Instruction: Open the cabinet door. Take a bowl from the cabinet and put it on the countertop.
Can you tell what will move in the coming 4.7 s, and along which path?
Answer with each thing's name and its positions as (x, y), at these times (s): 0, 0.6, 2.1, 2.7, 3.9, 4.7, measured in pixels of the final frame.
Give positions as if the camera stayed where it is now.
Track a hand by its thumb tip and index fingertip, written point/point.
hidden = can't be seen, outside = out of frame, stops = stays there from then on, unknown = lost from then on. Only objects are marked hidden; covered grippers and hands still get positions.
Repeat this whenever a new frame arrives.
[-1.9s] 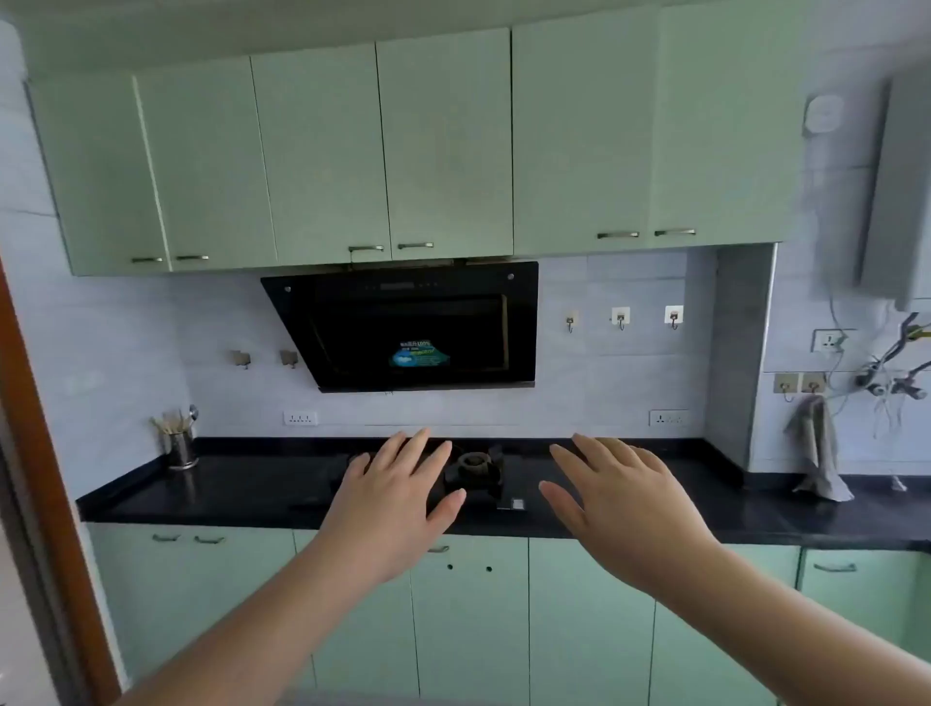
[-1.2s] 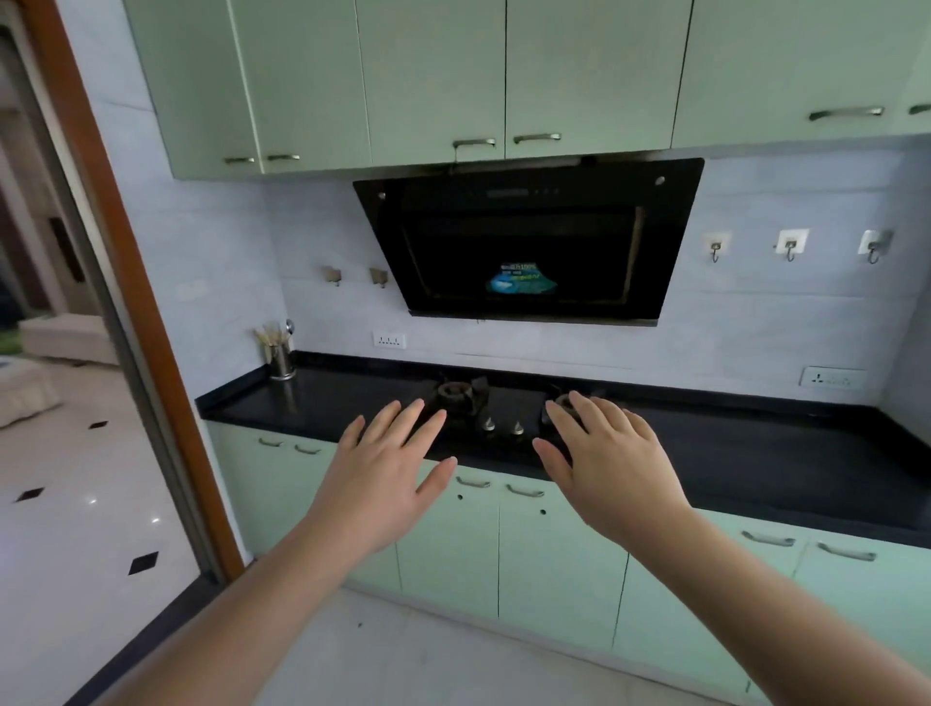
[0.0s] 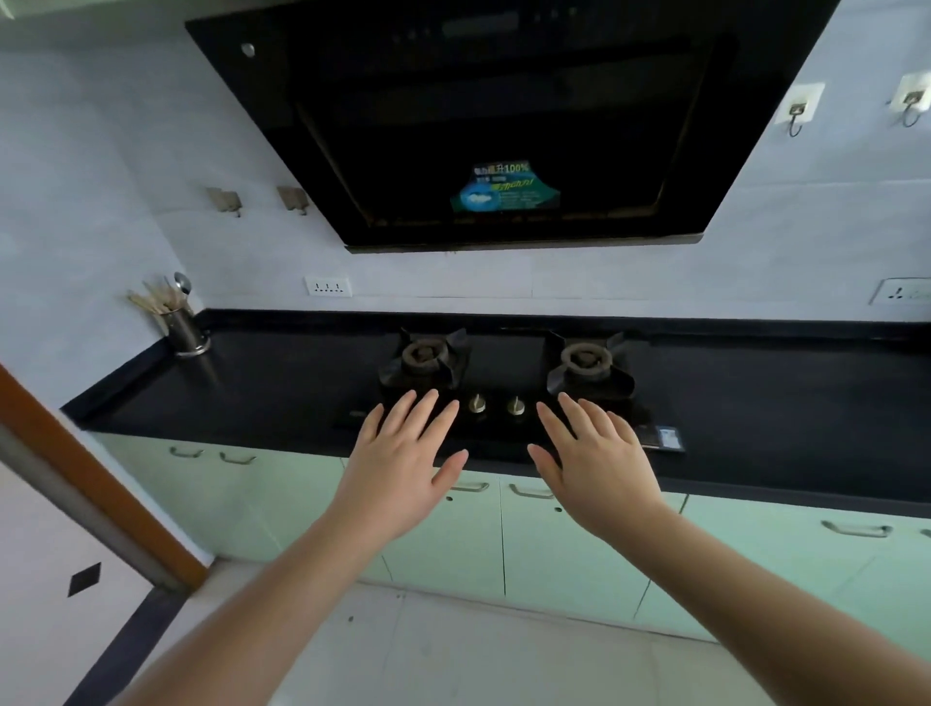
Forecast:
pale green cabinet door: (441, 542) (441, 542) (436, 539) (387, 547) (370, 571) (327, 567)
pale green cabinet door: (575, 560) (575, 560) (593, 556) (634, 594) (705, 638) (705, 638)
left hand: (460, 450)/(450, 400) (440, 443)/(439, 416) (471, 531)/(468, 514) (424, 580)/(404, 591) (350, 650)/(351, 634) (244, 661)/(259, 629)
right hand: (532, 446)/(544, 401) (474, 433)/(490, 408) (504, 530)/(523, 516) (544, 609)/(571, 622) (541, 632)/(558, 601) (379, 604)/(404, 568)

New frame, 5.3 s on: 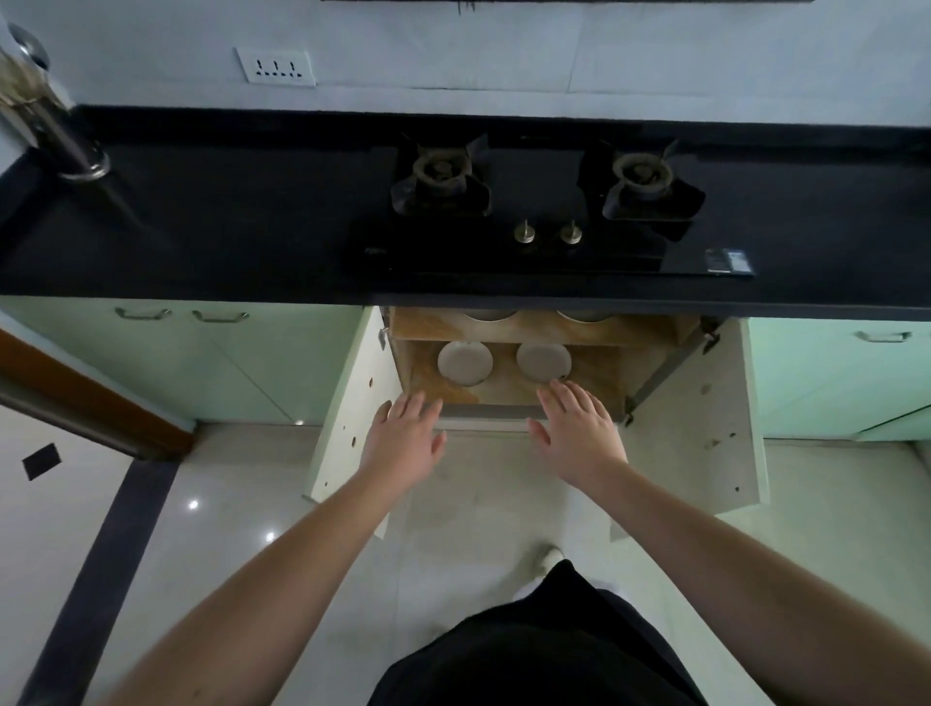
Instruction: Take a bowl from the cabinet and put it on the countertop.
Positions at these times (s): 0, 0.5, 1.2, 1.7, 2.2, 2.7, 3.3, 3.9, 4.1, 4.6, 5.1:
white shallow "Life" bowl: (490, 314) (490, 314) (490, 314) (490, 314) (490, 314) (490, 314) (490, 318) (489, 323) (487, 327) (485, 354) (466, 392)
left hand: (441, 430)/(435, 396) (488, 372)/(474, 349) (482, 355)/(470, 335) (476, 349)/(468, 334) (475, 348)/(469, 334) (469, 324)/(463, 315) (439, 303)/(442, 304) (443, 304)/(449, 308) (441, 314)/(446, 319) (435, 356)/(447, 357) (392, 397)/(413, 399)
right hand: (529, 414)/(543, 380) (535, 361)/(541, 338) (501, 350)/(505, 331) (498, 346)/(499, 335) (496, 350)/(499, 334) (525, 307)/(525, 302) (537, 302)/(527, 302) (537, 307)/(526, 309) (532, 314)/(520, 320) (534, 347)/(518, 351) (528, 384)/(513, 389)

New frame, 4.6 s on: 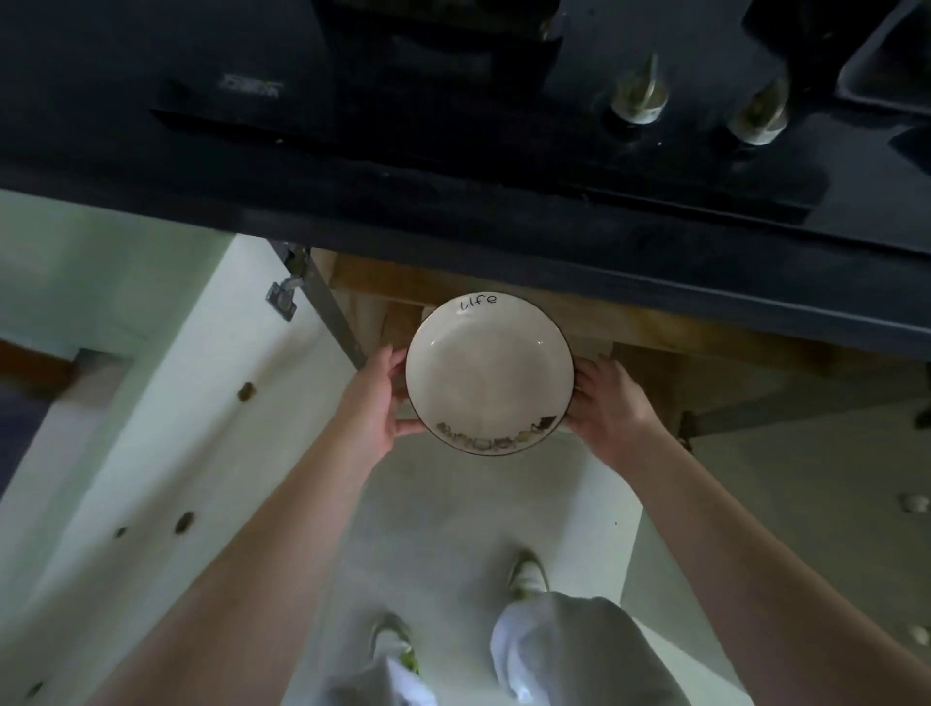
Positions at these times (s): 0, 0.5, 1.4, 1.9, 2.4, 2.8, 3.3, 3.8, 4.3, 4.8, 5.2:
white shallow "Life" bowl: (489, 373) (430, 548) hidden hidden hidden hidden hidden hidden outside outside outside
left hand: (391, 347)/(416, 351) (200, 525)/(281, 506) unknown
right hand: (588, 360)/(554, 359) (590, 543)/(545, 538) unknown

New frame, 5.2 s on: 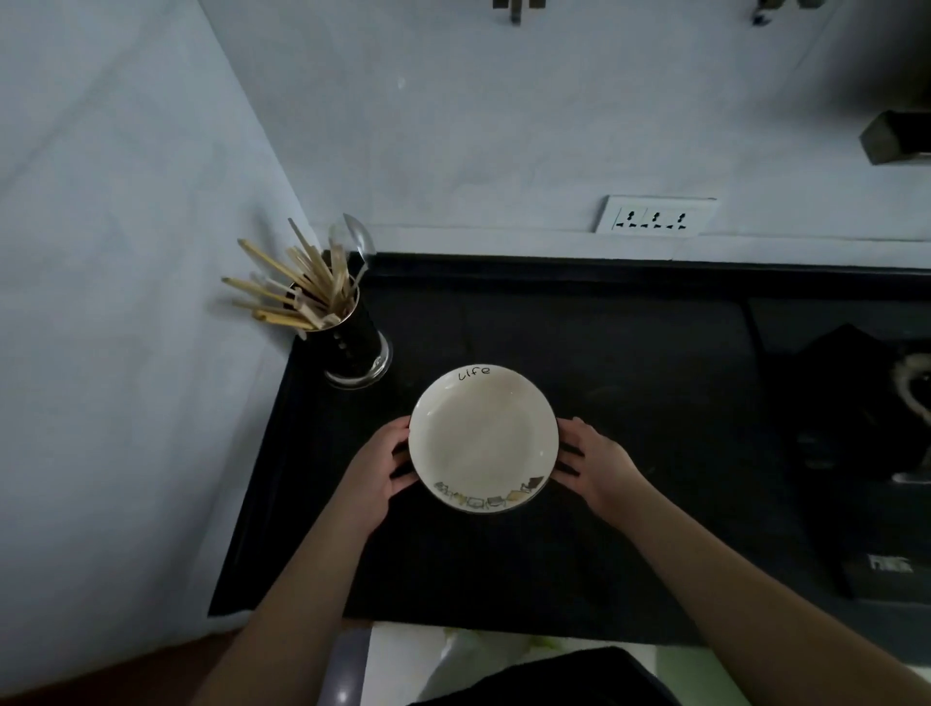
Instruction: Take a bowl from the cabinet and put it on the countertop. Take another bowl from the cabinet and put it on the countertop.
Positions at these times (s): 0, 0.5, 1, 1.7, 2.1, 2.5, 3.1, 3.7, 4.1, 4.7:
white shallow "Life" bowl: (483, 438) (484, 404) (481, 353) (477, 324) (476, 314) stops
left hand: (412, 425)/(417, 417) (416, 387)/(416, 378) (410, 369)/(408, 365) (408, 338)/(419, 340) (410, 356)/(416, 351) (465, 426)/(460, 386) (617, 611)/(619, 520) outside outside unknown
right hand: (557, 428)/(568, 417) (547, 395)/(560, 386) (543, 346)/(536, 349) (544, 330)/(547, 332) (548, 338)/(545, 340) (545, 425)/(563, 394) (718, 701)/(730, 617) outside unknown

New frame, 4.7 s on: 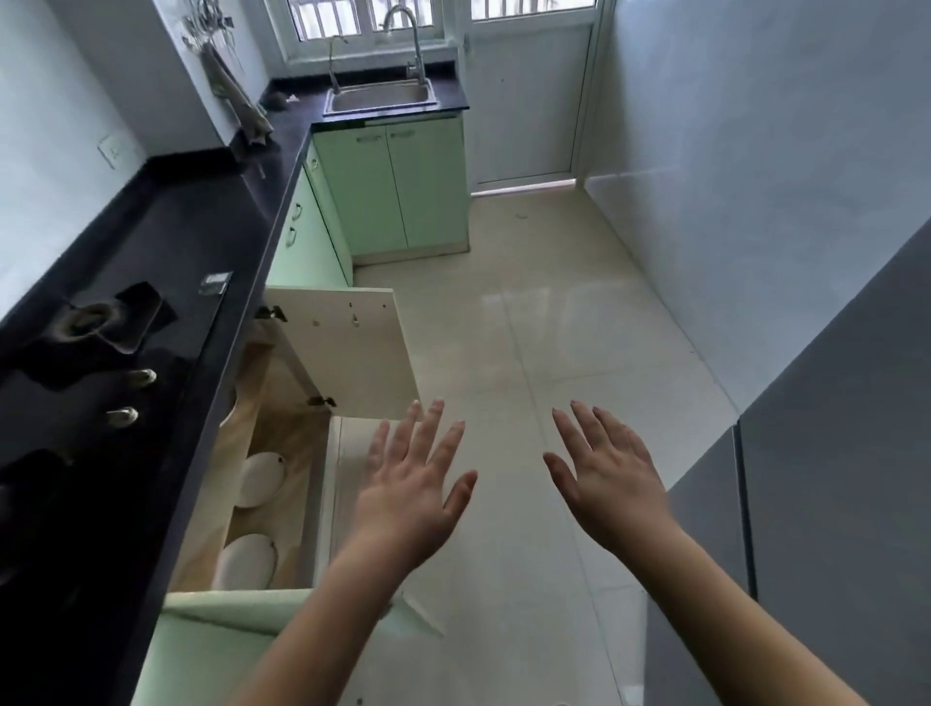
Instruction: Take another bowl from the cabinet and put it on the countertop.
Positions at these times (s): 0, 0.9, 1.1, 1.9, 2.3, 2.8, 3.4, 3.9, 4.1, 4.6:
left hand: (472, 465)/(457, 403) (453, 309)/(437, 273) (449, 288)/(429, 256) (320, 329)/(278, 332) (273, 340)/(242, 345) (279, 366)/(252, 377) (285, 432)/(256, 441) (274, 456)/(244, 465) (266, 464)/(242, 468) (257, 465)/(240, 470)
right hand: (550, 450)/(560, 401) (501, 307)/(505, 270) (491, 281)/(491, 249) (341, 274)/(316, 262) (301, 299)/(276, 293) (277, 337)/(256, 344) (279, 408)/(260, 410) (265, 440)/(246, 442) (261, 442)/(246, 445) (261, 447)/(244, 446)

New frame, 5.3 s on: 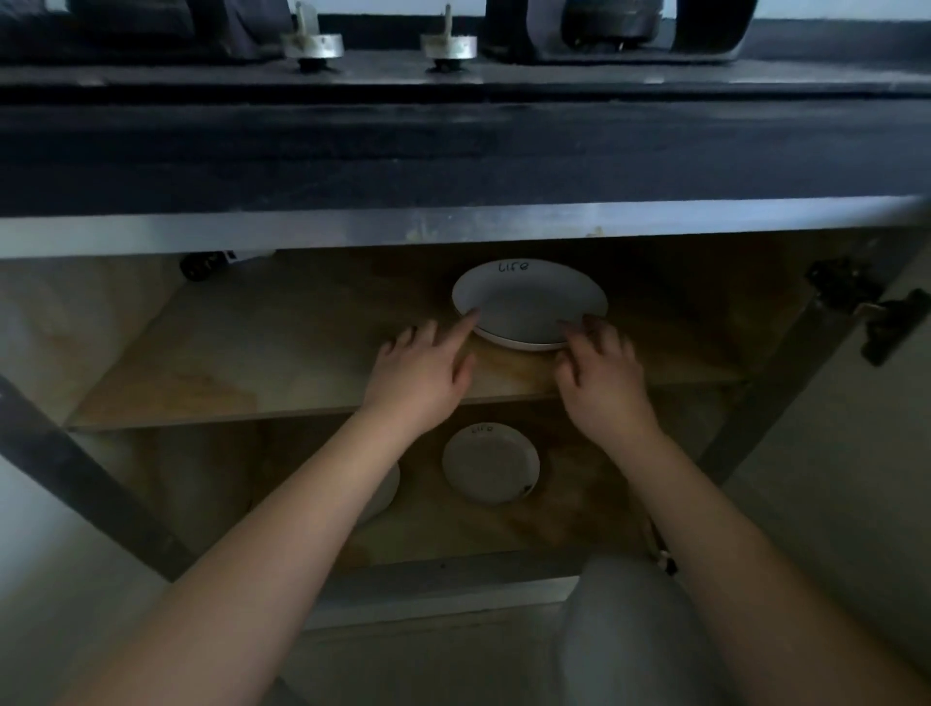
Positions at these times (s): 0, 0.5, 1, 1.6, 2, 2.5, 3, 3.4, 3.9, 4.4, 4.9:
white shallow "Life" bowl: (529, 303) (509, 319) (500, 328) (494, 370) (421, 365) (194, 514) hidden hidden hidden hidden hidden
left hand: (472, 355)/(473, 308) (451, 362)/(457, 347) (399, 292)/(405, 296) (376, 334)/(400, 353) (285, 380)/(326, 377) outside/(39, 606) unknown
right hand: (560, 358)/(560, 321) (567, 356)/(556, 330) (614, 318)/(594, 320) (617, 343)/(592, 341) (565, 356)/(529, 356) (548, 479)/(491, 507) unknown

